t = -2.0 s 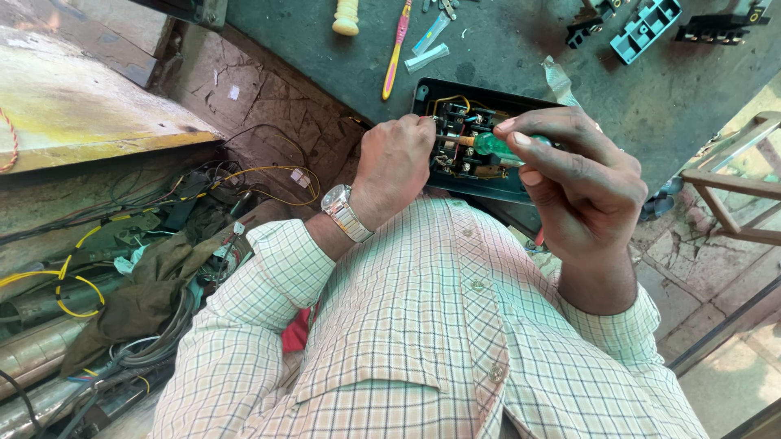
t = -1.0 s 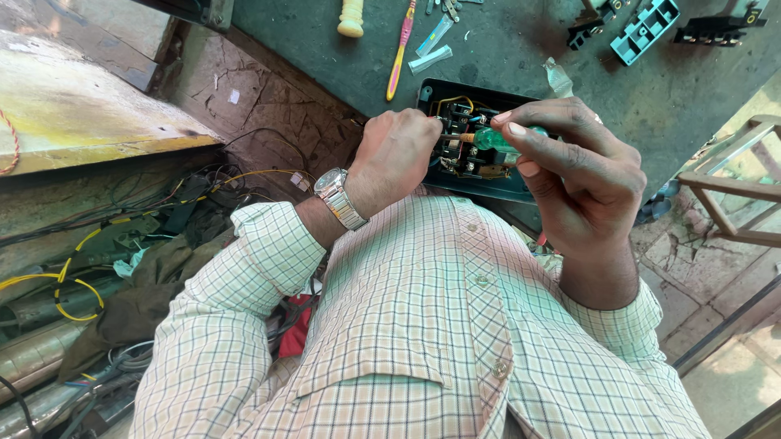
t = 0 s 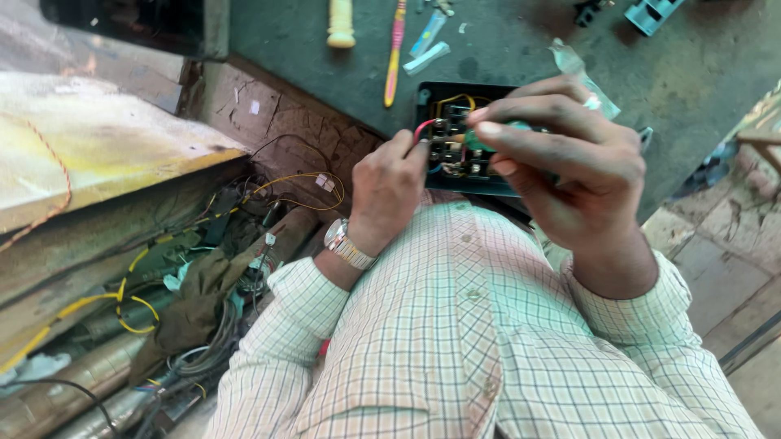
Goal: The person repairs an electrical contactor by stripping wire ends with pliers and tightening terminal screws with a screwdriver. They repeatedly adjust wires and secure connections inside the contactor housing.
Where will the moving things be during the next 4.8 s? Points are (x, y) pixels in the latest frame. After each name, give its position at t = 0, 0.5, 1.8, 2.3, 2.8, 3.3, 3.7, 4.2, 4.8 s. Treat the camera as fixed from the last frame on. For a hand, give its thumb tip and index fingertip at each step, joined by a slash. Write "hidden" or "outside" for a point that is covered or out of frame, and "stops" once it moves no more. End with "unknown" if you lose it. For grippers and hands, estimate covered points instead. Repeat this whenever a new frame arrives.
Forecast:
green-handled screwdriver: (473, 139) (541, 106) (524, 178) (490, 174) (492, 176) (483, 180) (478, 179) (473, 179) (469, 181)
left hand: (424, 156)/(423, 154) (418, 163)/(418, 141) (417, 157)/(418, 156) (419, 164)/(419, 165) (415, 157)/(414, 155) (414, 153)/(412, 141) (415, 156)/(415, 144) (422, 147)/(419, 147) (416, 157)/(416, 158)
right hand: (484, 160)/(483, 129) (569, 131)/(581, 101) (597, 199)/(609, 167) (557, 196)/(560, 160) (547, 195)/(553, 164) (543, 193)/(547, 161) (541, 195)/(539, 159) (527, 191)/(527, 159) (526, 193)/(528, 158)

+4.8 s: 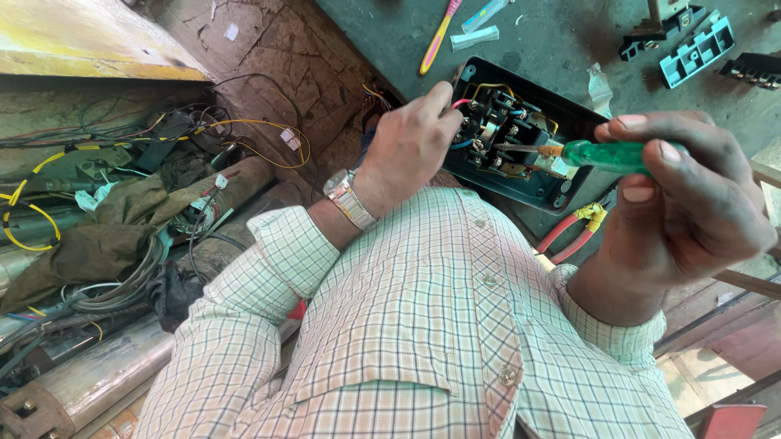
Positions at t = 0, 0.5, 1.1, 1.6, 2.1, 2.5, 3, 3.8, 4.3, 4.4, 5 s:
green-handled screwdriver: (567, 152) (527, 122) (534, 122) (521, 125) (514, 115) (530, 102) (663, 122) (550, 103) (529, 107) (538, 104) (534, 112)
yellow lead wire: hidden hidden hidden hidden hidden hidden (448, 94) (478, 111) hidden hidden hidden
left hand: (444, 126)/(444, 127) (445, 117)/(447, 114) (453, 117)/(449, 118) (456, 116)/(454, 113) (458, 116)/(457, 108) (461, 106)/(457, 97) (473, 122)/(481, 94) (462, 135)/(460, 132) (438, 115)/(448, 104) (442, 114)/(454, 101) (454, 118)/(454, 112)
right hand: (630, 181)/(655, 144) (585, 143)/(602, 110) (584, 137)/(608, 111) (553, 143)/(579, 121) (558, 128)/(572, 100) (569, 119)/(605, 69) (731, 136)/(729, 142) (629, 152)/(655, 95) (543, 131)/(549, 74) (550, 138)/(552, 74) (545, 109)/(575, 70)

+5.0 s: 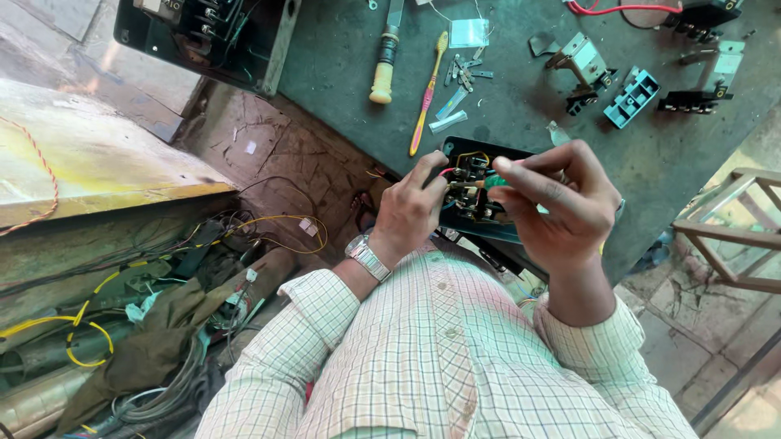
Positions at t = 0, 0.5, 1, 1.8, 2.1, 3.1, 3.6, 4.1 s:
green-handled screwdriver: (491, 183) (487, 181) (493, 204) hidden hidden hidden (510, 190) (486, 174)
left hand: (442, 191)/(441, 187) (446, 190)/(442, 186) (447, 189)/(453, 177) (454, 185)/(459, 179) (453, 186)/(456, 179) (453, 184)/(453, 175) (454, 179)/(451, 172) (447, 179)/(450, 174)
right hand: (499, 179)/(509, 151) (510, 194)/(514, 163) (497, 216)/(483, 171) (508, 185)/(512, 208) (519, 188)/(500, 208) (538, 177)/(523, 207) (529, 179)/(516, 195) (558, 162)/(528, 190)

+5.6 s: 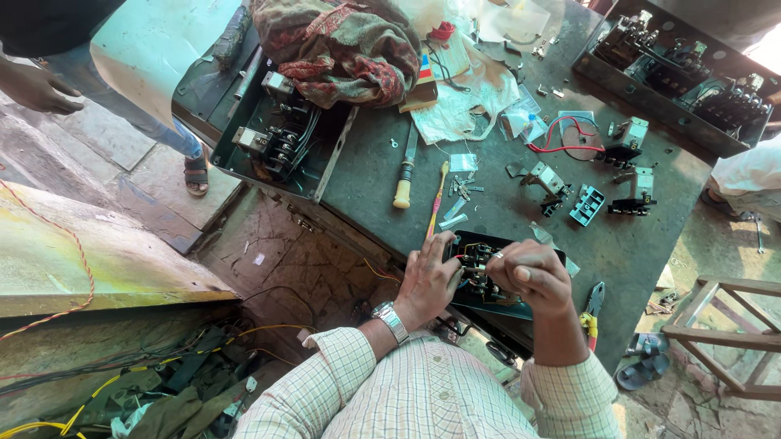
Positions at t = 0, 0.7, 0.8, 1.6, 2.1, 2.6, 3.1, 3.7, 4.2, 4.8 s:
left hand: (460, 274)/(456, 271) (484, 269)/(479, 239) (512, 291)/(502, 231) (549, 286)/(553, 280) (529, 276)/(533, 235) (536, 268)/(544, 240) (523, 283)/(542, 266) (521, 263)/(514, 224) (506, 250)/(519, 229) (520, 255)/(534, 248)
right hand: (524, 271)/(535, 285) (517, 266)/(525, 287) (511, 269)/(514, 288) (520, 279)/(513, 267) (503, 288)/(497, 293) (542, 280)/(552, 258) (481, 261)/(466, 252) (439, 262)/(430, 254) (444, 270)/(435, 266) (470, 255)/(471, 226)

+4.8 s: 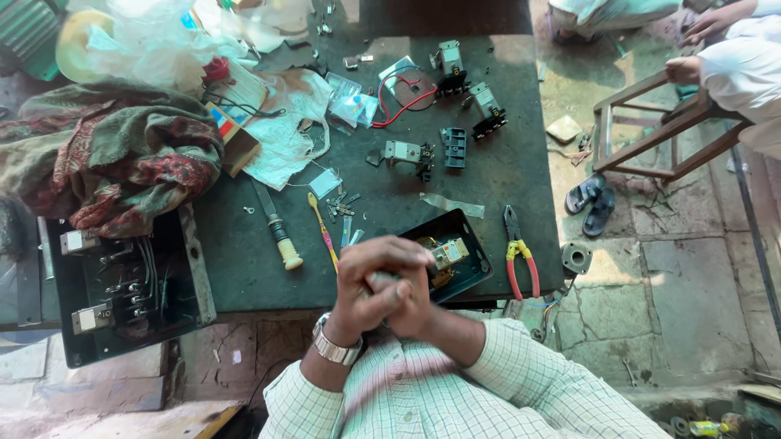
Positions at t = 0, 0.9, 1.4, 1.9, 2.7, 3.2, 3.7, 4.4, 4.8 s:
green-handled screwdriver: hidden (584, 256) (565, 202) (503, 220) (497, 206) stops
red and yellow pliers: (516, 249) (516, 249) (516, 249) (516, 249) (544, 275) (473, 327) (462, 328) (429, 319) (439, 331)
blue lead wire: hidden (392, 310) (389, 322) (376, 317) (387, 323) (386, 324) (394, 320) (389, 316) (393, 326)
left hand: (404, 288)/(419, 258) (402, 310)/(394, 297) (388, 325)/(383, 320) (372, 310)/(376, 307) (387, 326)/(392, 321) (397, 330)/(391, 318) (399, 329)/(393, 316) (399, 325)/(395, 319) (398, 325)/(403, 317)
right hand: (381, 283)/(365, 255) (636, 245)/(599, 239) (629, 208)/(592, 189) (512, 253)/(506, 232) (552, 293)/(542, 266) (476, 336)/(468, 319) (464, 339)/(455, 320) (411, 331)/(423, 312) (431, 337)/(435, 320)

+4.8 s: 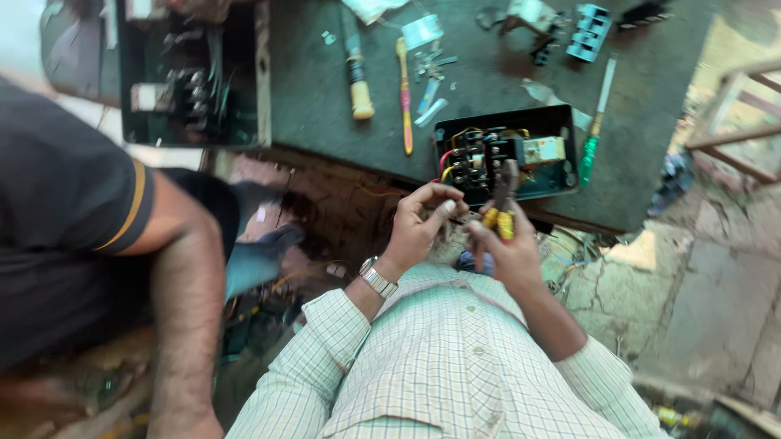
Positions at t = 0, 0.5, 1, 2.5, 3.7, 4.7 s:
red and yellow pliers: (498, 219) (670, 211) (640, 193) (643, 166) (558, 230) (555, 213)
blue lead wire: (444, 205) (454, 192) (457, 187) (452, 186) (459, 189) (463, 188)
left hand: (451, 205)/(457, 200) (470, 208)/(469, 194) (472, 200)/(475, 190) (483, 194)/(474, 188) (480, 202)/(482, 191) (479, 202)/(484, 191)
right hand: (476, 228)/(485, 215) (622, 219)/(627, 200) (610, 201)/(602, 176) (615, 185)/(593, 155) (553, 230)/(538, 207) (556, 211)/(534, 183)

